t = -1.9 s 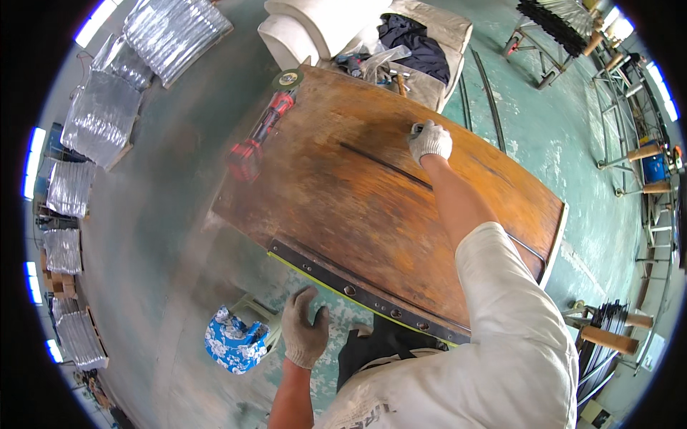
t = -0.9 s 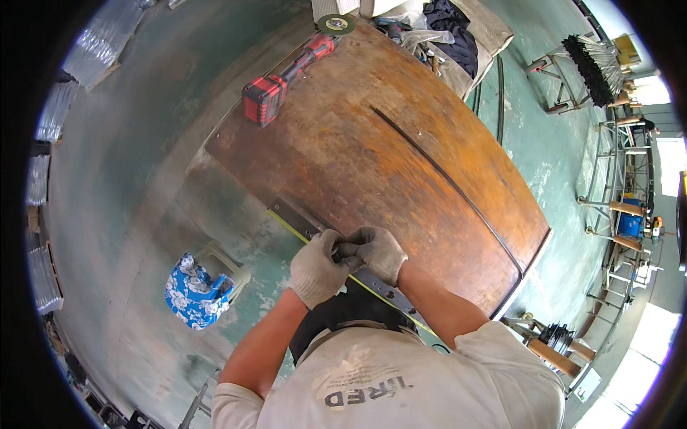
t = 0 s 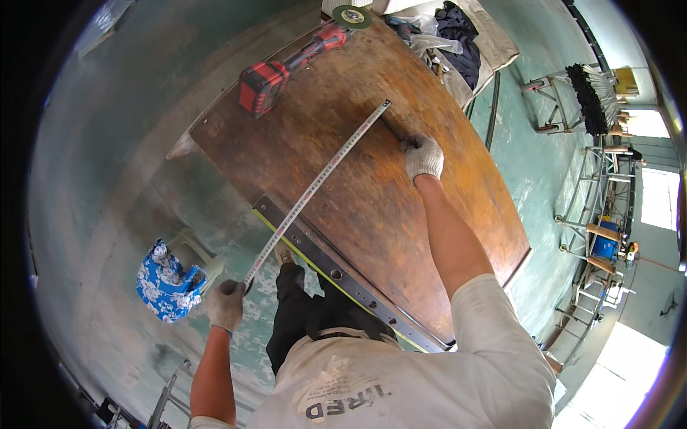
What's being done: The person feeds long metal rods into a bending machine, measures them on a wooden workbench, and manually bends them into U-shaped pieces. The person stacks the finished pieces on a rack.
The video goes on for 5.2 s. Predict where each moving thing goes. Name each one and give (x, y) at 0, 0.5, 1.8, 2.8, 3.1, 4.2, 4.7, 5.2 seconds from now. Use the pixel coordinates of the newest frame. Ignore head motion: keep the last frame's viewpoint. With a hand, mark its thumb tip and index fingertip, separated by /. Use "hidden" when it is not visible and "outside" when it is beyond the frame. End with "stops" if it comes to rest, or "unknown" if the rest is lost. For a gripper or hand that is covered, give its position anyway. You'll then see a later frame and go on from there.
tape measure: (233, 290) (228, 285) (292, 330) (397, 380) (393, 385) (384, 380) (385, 381) (405, 372)
left hand: (242, 284)/(237, 287) (236, 281)/(233, 287) (295, 322)/(290, 325) (397, 373)/(389, 376) (396, 379)/(389, 383) (388, 375)/(381, 376) (390, 377)/(383, 378) (409, 368)/(402, 370)
right hand: (405, 143)/(409, 139) (405, 144)/(409, 142) (430, 290)/(440, 274) (493, 288)/(501, 279) (494, 288)/(502, 273) (494, 282)/(496, 269) stops

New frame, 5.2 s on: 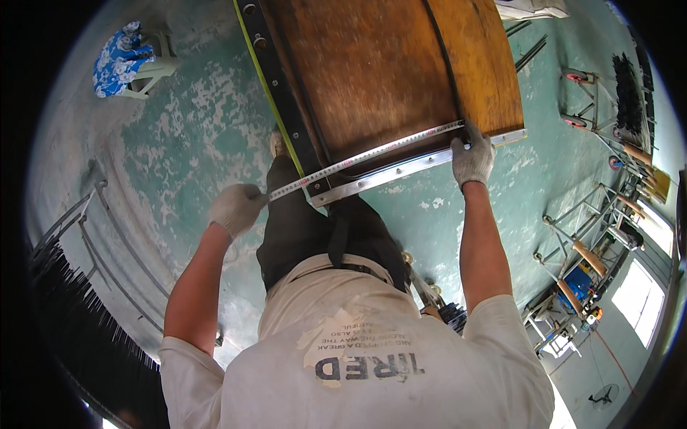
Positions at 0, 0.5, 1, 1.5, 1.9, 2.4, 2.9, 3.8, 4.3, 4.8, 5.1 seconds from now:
tape measure: (254, 198) (253, 191) (255, 189) (254, 185) (267, 168) (323, 100) (288, 102) hidden hidden hidden hidden
U-shaped black metal rod: (399, 160) (399, 160) (399, 160) (399, 160) (415, 154) (504, 212) (282, 80) hidden hidden hidden hidden
left hand: (266, 198)/(258, 201) (265, 192)/(257, 195) (268, 189)/(258, 194) (266, 184)/(257, 187) (276, 147)/(270, 153) (340, 101)/(328, 99) (242, 37)/(265, 31) unknown
right hand: (458, 139)/(467, 121) (458, 139)/(467, 120) (458, 140)/(467, 119) (458, 137)/(467, 121) (469, 122)/(475, 119) (565, 173)/(563, 163) (538, 136)/(533, 111) unknown

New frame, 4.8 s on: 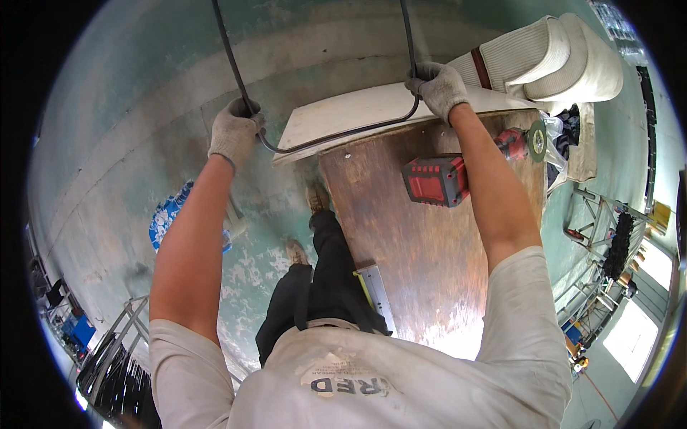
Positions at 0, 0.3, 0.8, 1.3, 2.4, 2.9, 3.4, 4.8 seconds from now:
U-shaped black metal rod: (343, 134) (345, 132) (342, 128) (340, 126) (339, 125) (340, 125) (341, 126) (212, 57)
left hand: (261, 114)/(259, 108) (261, 113)/(258, 108) (258, 111)/(257, 106) (260, 112)/(257, 107) (261, 118)/(256, 113) (263, 121)/(258, 118) (261, 122)/(258, 118) (248, 134)/(245, 125)
right hand: (409, 81)/(410, 75) (408, 79)/(409, 72) (408, 74)/(411, 71) (406, 76)/(408, 71) (408, 76)/(410, 70) (406, 75)/(409, 69) (405, 77)/(408, 71) (427, 93)/(421, 81)

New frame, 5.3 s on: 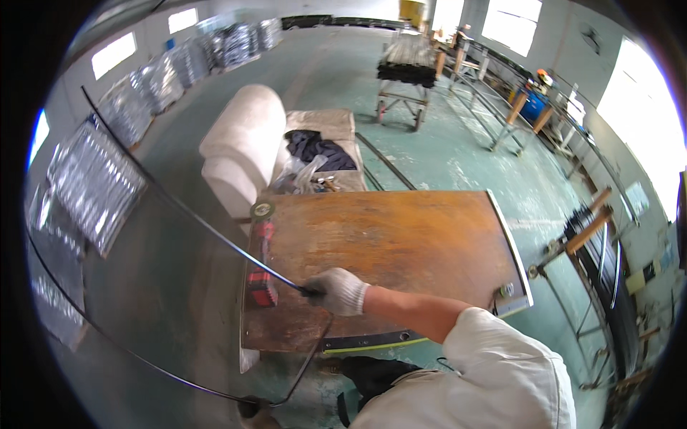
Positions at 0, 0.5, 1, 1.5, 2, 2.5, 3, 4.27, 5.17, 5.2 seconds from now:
U-shaped black metal rod: (308, 363) (469, 387) (559, 358) (543, 335) (511, 323) (506, 320) (491, 333) (644, 272) (647, 298) (646, 300)
left hand: (263, 400)/(249, 392) (355, 399)/(341, 393) (460, 368)/(460, 364) (456, 338)/(454, 334) (423, 324)/(418, 326) (491, 302)/(483, 306) (472, 339)/(467, 346) (583, 272)/(580, 271) (610, 277)/(610, 277) (610, 277)/(609, 276)
right hand: (311, 300)/(304, 291) (461, 334)/(458, 326) (536, 322)/(533, 315) (526, 310)/(522, 308) (525, 297)/(522, 296) (581, 303)/(579, 305) (549, 297)/(545, 296) (611, 278)/(609, 280) (643, 314)/(641, 316) (643, 315)/(640, 317)

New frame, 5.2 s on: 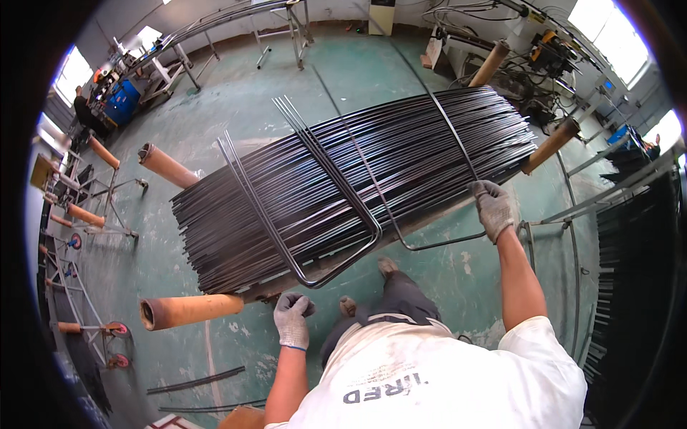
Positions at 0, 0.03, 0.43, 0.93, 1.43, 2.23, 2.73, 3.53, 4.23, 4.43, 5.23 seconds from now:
U-shaped black metal rod: (449, 241) (449, 235) (455, 203) (455, 194) (455, 194) (455, 194) (455, 194) (455, 194) (455, 194) (455, 194) hidden
U-shaped black metal rod: (346, 264) (346, 264) (346, 264) (346, 264) (346, 266) (306, 374) outside outside outside outside outside
left hand: (302, 299)/(301, 299) (302, 296)/(301, 296) (328, 286)/(327, 286) (337, 309)/(334, 310) (336, 351)/(333, 351) (333, 417)/(332, 416) outside outside unknown
right hand: (473, 184)/(469, 189) (473, 177)/(470, 182) (469, 162)/(471, 164) (371, 215)/(378, 206) (368, 215)/(370, 211) (296, 244)/(282, 263) outside (147, 418)/(154, 422) (129, 411)/(142, 419) (129, 418)/(145, 424) (131, 426)/outside

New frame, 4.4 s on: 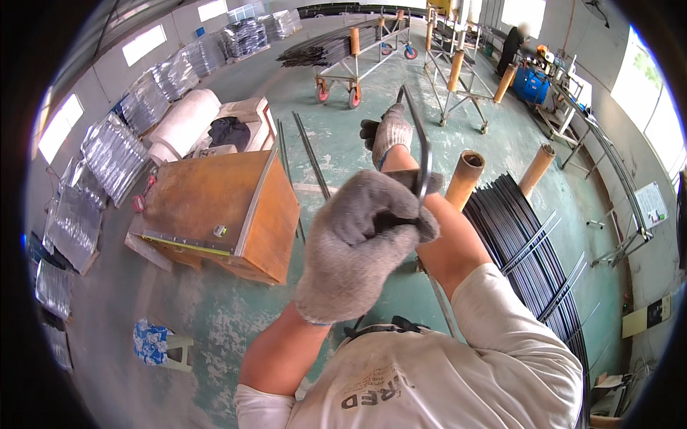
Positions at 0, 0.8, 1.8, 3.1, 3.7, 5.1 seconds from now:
U-shaped black metal rod: (419, 123) (420, 106) (406, 117) (418, 115) (411, 114) (412, 295)
left hand: (413, 232)/(402, 207) (413, 210)/(409, 208) (400, 216)/(389, 217) (411, 217)/(400, 219) (407, 206)/(392, 211) (368, 319)/(365, 309)
right hand: (399, 103)/(379, 116) (396, 102)/(369, 121) (392, 114)/(360, 134) (393, 113)/(376, 129) (385, 117)/(369, 135) (458, 320)/(460, 322)

